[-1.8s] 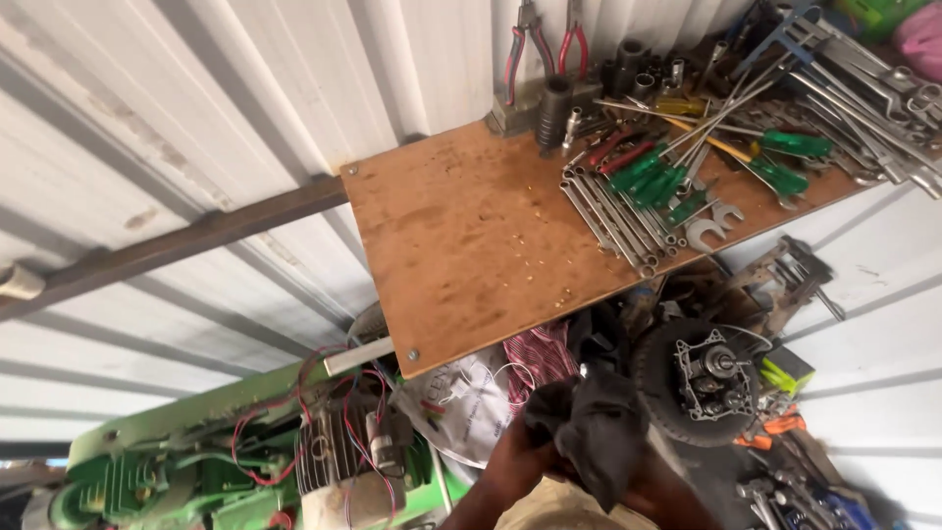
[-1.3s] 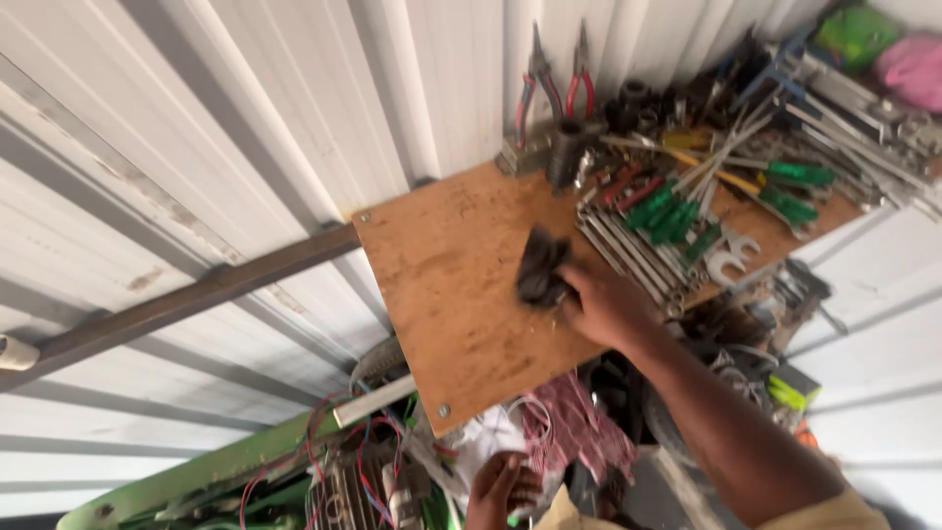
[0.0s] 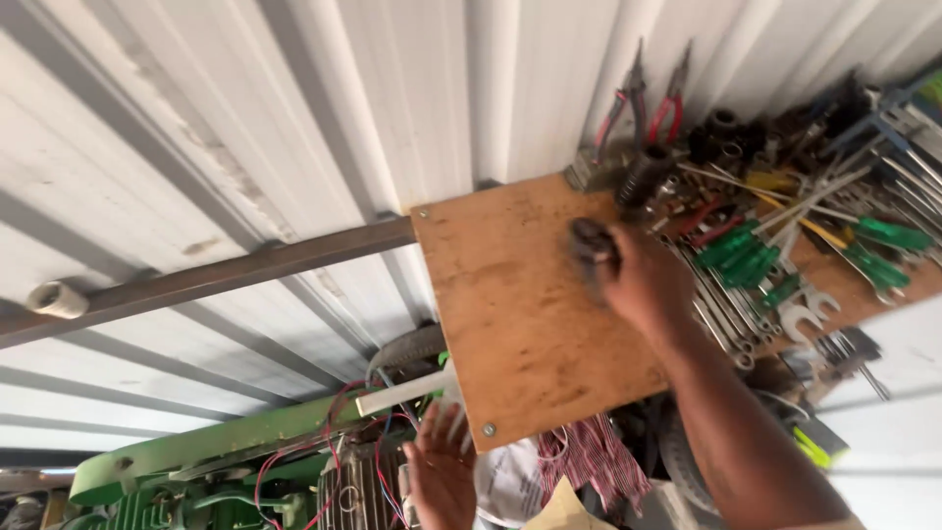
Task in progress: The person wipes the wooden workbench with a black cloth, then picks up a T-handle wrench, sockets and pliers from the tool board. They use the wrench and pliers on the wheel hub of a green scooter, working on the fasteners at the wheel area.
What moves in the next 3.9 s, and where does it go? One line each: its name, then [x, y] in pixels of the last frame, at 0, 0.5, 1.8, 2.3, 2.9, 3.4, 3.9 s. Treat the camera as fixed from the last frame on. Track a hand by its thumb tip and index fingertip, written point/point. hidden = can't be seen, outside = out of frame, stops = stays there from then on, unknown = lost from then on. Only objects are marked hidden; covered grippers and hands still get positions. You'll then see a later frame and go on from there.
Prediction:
black cloth: [592, 247] [545, 205] [585, 263] [724, 395] [851, 370] [807, 462] [756, 451]
long steel ring spanner: [699, 301] [699, 301] [699, 301] [699, 301] [751, 350] [721, 310] [698, 274]
left hand: [396, 447]/[426, 404] [434, 451]/[455, 419] [498, 447]/[548, 448] [536, 439]/[579, 452] [760, 411]/[761, 397] [734, 360]/[732, 370] [704, 323]/[672, 336]
right hand: [581, 254]/[590, 233] [540, 194]/[550, 180] [635, 282]/[605, 257] [781, 414]/[726, 391] [874, 402]/[872, 359] [824, 473]/[827, 436] [785, 477]/[779, 440]

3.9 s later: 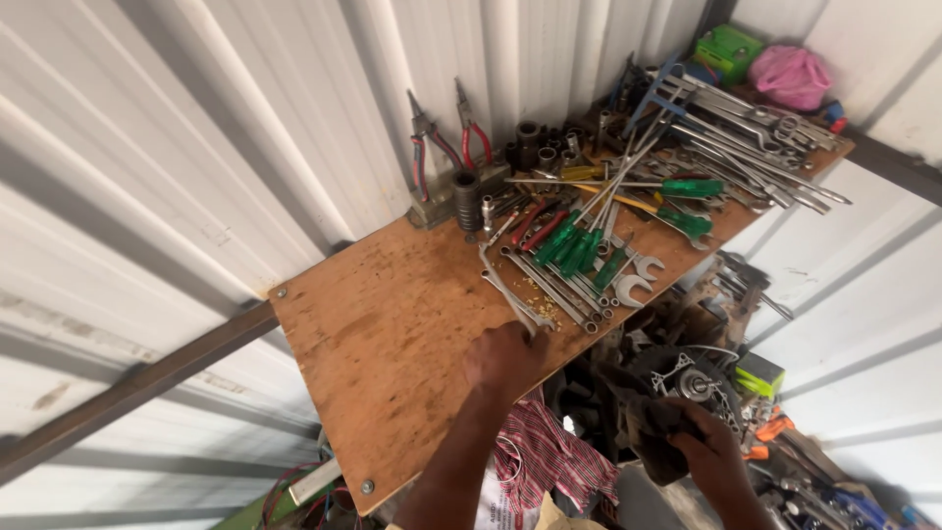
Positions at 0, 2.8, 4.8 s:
black cloth: [648, 424] [491, 410] [448, 332]
left hand: [541, 329]/[524, 348] [441, 521]/[445, 507] outside
right hand: [675, 440]/[663, 406] [508, 392]/[484, 413] [442, 325]/[427, 309]

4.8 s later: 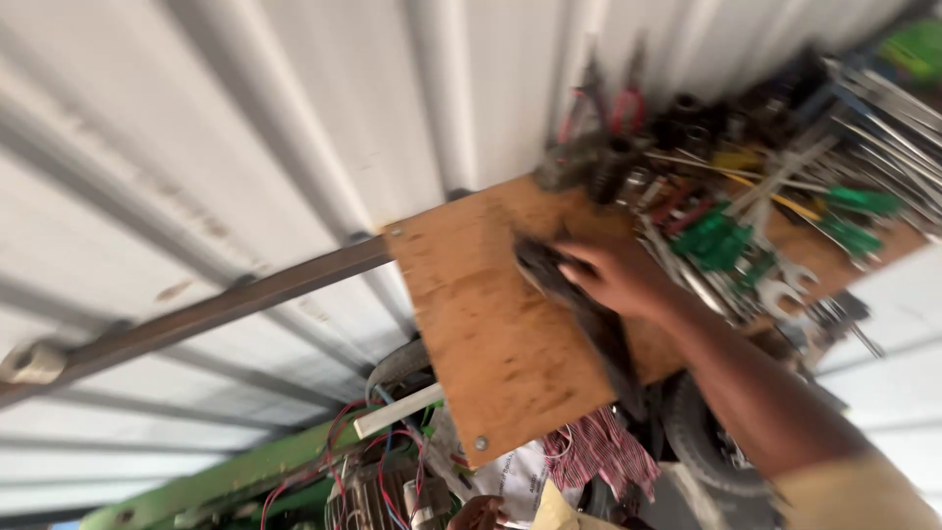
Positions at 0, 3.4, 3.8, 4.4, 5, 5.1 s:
black cloth: [577, 302] [820, 165] stops
blue T-handle wrench: hidden outside [742, 231] [492, 294] [455, 281] [456, 281]
right hand: [572, 293]/[557, 275] [937, 105]/[936, 108] [772, 256]/[745, 259] [497, 311]/[501, 318] [451, 292]/[463, 291] [452, 291]/[461, 290]

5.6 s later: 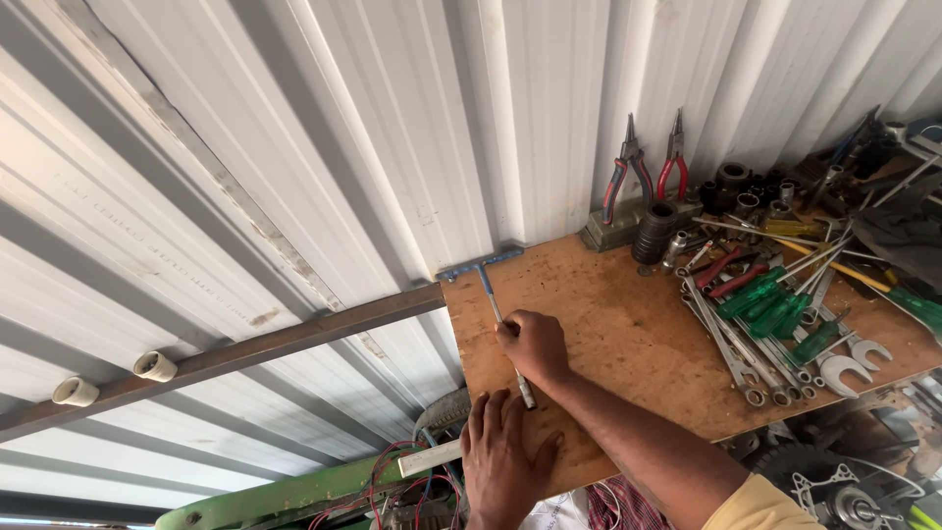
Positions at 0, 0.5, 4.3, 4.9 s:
chrome socket adapter: hidden hidden [622, 348] [652, 402]
left hand: [556, 440]/[516, 394] [532, 425]/[506, 390] [508, 447]/[480, 416] [674, 408]/[660, 373]
right hand: [497, 323]/[505, 327] [492, 328]/[504, 330] outside outside

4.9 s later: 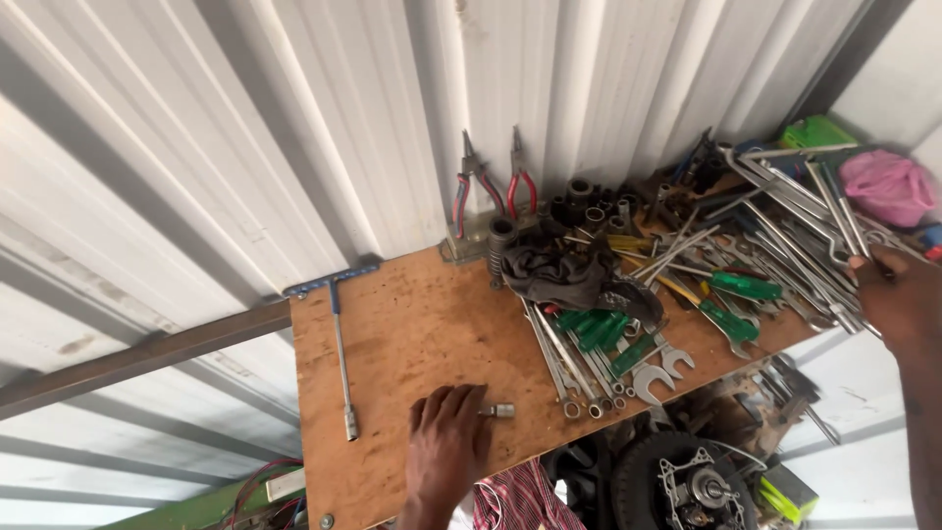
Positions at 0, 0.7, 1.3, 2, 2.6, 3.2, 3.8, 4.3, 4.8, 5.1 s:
black T-handle wrench: [854, 221] [791, 321] [548, 354] [378, 382] [364, 338] [354, 354] stops
long silver T-handle wrench: [836, 218] [775, 320] [521, 359] [348, 431] [313, 433] [321, 429] [306, 406] [273, 427] [285, 434] [281, 431]
chrome socket adapter: [490, 411] [536, 364] stops
left hand: [486, 419]/[474, 385] [552, 372]/[532, 347] [495, 404]/[486, 390] [335, 416]/[346, 398] [311, 427]/[321, 408] [314, 410]/[323, 394] [285, 367]/[294, 349] [231, 388]/[238, 369] [245, 391]/[259, 370] [243, 387]/[252, 366]
right hand: [851, 262]/[856, 269] [799, 392]/[796, 377] [566, 418]/[556, 419] [396, 409]/[394, 405] [372, 341]/[374, 344] [365, 352]/[382, 348] outside outside/[398, 520] outside outside

